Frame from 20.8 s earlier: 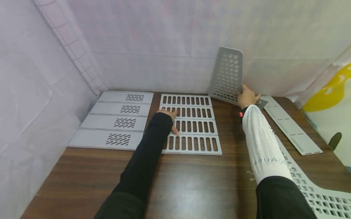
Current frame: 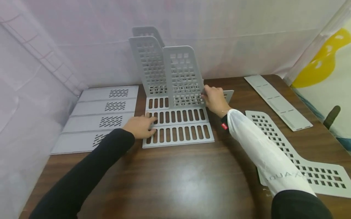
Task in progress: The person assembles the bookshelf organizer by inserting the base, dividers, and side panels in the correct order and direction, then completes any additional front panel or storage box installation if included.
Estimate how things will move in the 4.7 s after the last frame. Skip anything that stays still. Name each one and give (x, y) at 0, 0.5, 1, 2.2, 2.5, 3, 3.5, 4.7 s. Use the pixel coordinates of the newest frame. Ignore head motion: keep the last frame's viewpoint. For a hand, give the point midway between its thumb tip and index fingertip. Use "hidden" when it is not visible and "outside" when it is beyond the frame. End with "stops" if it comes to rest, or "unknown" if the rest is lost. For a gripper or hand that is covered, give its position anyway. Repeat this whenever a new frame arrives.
grey perforated L-shaped divider: (185, 82) (185, 81) (175, 83) (158, 81) stops
right hand: (200, 95) (201, 94) (192, 95) (175, 95) (174, 95) (174, 95) (208, 101) (203, 110)

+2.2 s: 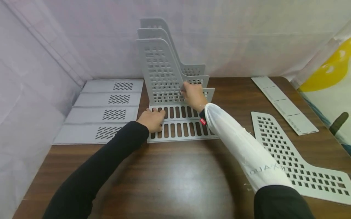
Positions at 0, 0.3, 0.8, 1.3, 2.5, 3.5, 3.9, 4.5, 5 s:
grey perforated L-shaped divider: (287, 159) (287, 159) (287, 159) (287, 159) (287, 159) (281, 134) (278, 124) (239, 90) (240, 90)
right hand: (181, 92) (179, 91) (180, 91) (213, 100) (208, 109) unknown

